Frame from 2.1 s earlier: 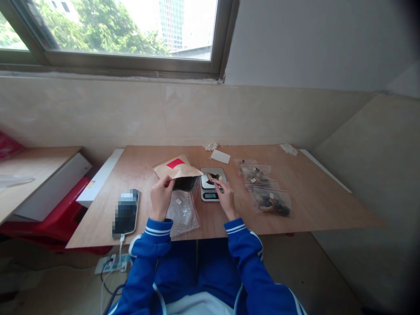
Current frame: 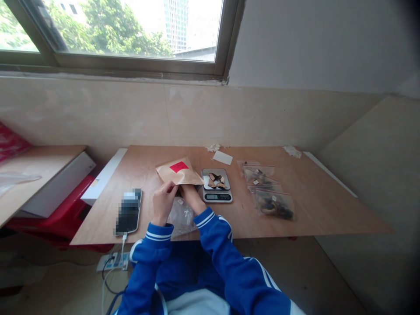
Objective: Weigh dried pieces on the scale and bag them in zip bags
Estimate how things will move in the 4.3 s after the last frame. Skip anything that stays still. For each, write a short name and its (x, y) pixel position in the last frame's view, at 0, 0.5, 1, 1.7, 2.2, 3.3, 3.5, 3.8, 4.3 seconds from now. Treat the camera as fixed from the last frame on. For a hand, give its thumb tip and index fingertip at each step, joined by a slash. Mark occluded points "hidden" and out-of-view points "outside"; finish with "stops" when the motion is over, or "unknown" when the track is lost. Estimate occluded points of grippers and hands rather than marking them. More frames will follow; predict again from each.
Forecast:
right hand: (177, 184)/(172, 176) (186, 189)/(181, 184) (227, 166)/(228, 167) (226, 173)/(227, 167) (226, 176)/(228, 172) (179, 189)/(175, 182) (180, 189)/(173, 181) (184, 191)/(176, 190) (217, 173)/(216, 174)

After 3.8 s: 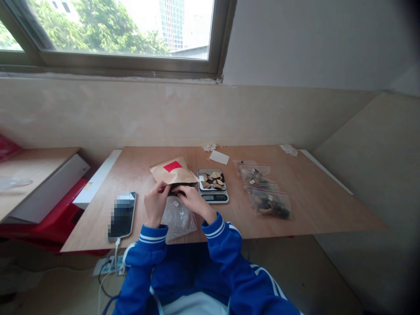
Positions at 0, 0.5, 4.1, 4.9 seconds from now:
left hand: (169, 185)/(169, 190) (168, 185)/(167, 189) (169, 191)/(168, 194) (162, 160)/(160, 158)
right hand: (178, 193)/(170, 193) (212, 173)/(211, 174) (166, 181)/(166, 173) (207, 173)/(204, 173)

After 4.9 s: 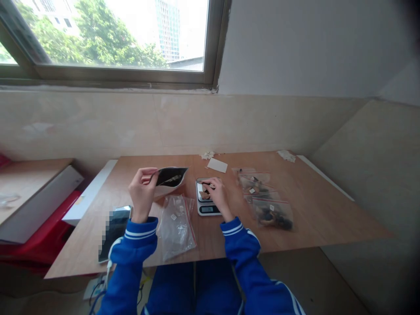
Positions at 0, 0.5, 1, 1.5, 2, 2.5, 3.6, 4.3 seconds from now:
brown paper pouch with red label: (168, 181) (162, 173) stops
clear zip bag with red seal: (177, 227) (177, 227) (177, 227) (178, 219) (190, 218) (184, 207) (193, 200) (189, 202)
left hand: (158, 173)/(156, 171) (141, 164)/(137, 161) (175, 209)/(174, 210) (188, 223)/(189, 228) (192, 220)/(193, 228) (176, 196)/(177, 204) (188, 193)/(191, 195) (183, 193)/(187, 193)
right hand: (205, 184)/(202, 183) (207, 184)/(200, 186) (228, 206)/(220, 204) (204, 225)/(198, 223) (208, 216)/(202, 221) (224, 195)/(225, 187) (223, 179)/(220, 181) (202, 184)/(200, 176)

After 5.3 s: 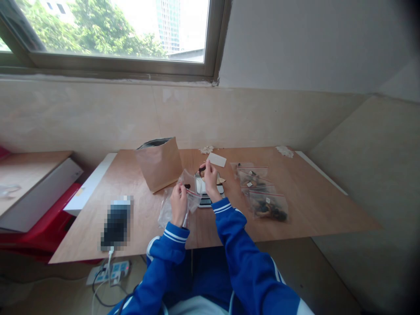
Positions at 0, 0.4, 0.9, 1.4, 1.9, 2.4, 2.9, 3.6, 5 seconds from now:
clear zip bag with red seal: (188, 194) (187, 195) (187, 194) (188, 193) (190, 195) (188, 191) (197, 198) (198, 198) (204, 205)
bunch of dried brown slices: (205, 171) (188, 185) (189, 191) (190, 192) (192, 197) (192, 196) (197, 204) (200, 203) (205, 208)
left hand: (183, 186)/(186, 184) (182, 186)/(186, 186) (180, 187)/(184, 186) (181, 188)/(186, 187) (183, 189)/(187, 188) (176, 188)/(181, 187) (185, 191)/(184, 186) (189, 197)/(189, 188) (187, 196)/(188, 196)
right hand: (208, 161)/(200, 169) (184, 181)/(182, 190) (210, 179)/(210, 175) (199, 175)/(197, 174) (186, 172)/(186, 174) (191, 196)/(198, 179) (205, 190)/(198, 191) (208, 185)/(200, 181) (224, 197)/(219, 196)

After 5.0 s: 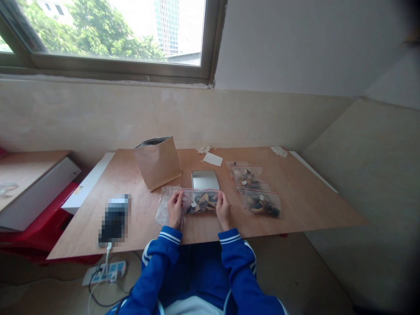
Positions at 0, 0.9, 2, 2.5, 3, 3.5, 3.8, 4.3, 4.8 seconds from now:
left hand: (184, 193)/(185, 193) (184, 193)/(186, 194) (188, 195)/(187, 195) (188, 196)/(187, 195) (193, 198)/(192, 197) (192, 199)/(191, 198) (191, 199)/(191, 199) stops
right hand: (220, 194)/(215, 194) (219, 194)/(216, 193) (215, 195)/(215, 194) (213, 195)/(213, 195) (210, 198)/(209, 197) (212, 199)/(211, 199) (209, 201)/(208, 200) stops

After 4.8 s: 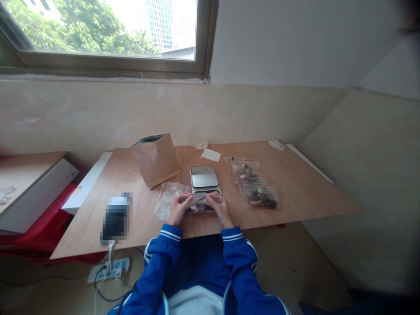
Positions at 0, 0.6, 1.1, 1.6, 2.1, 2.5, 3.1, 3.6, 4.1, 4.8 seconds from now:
brown paper pouch with red label: (156, 160) (156, 160) (156, 160) (156, 160) (156, 160) (156, 160) (156, 160) (156, 160) (156, 158) (163, 169)
clear zip bag with red seal: (198, 204) (198, 204) (199, 205) (199, 204) (200, 204) (200, 202) (200, 201) (214, 198) (232, 168) (230, 167)
bunch of dried brown slices: (198, 207) (198, 207) (199, 207) (199, 207) (200, 207) (200, 206) (200, 206) (214, 204) (230, 171) (228, 170)
left hand: (192, 197)/(192, 197) (195, 198)/(195, 199) (197, 199)/(198, 198) (198, 199)/(198, 198) (201, 199)/(200, 199) (198, 196)/(198, 196) (181, 188)/(190, 195) (176, 186)/(191, 189) (156, 171)/(161, 169) (157, 164)/(155, 162)
right hand: (208, 197)/(207, 197) (204, 199)/(204, 199) (204, 198)/(204, 199) (203, 199)/(202, 197) (203, 198)/(203, 199) (206, 194)/(204, 196) (219, 188)/(209, 195) (238, 187)/(229, 193) (242, 178)/(246, 177) (195, 191)/(193, 196)

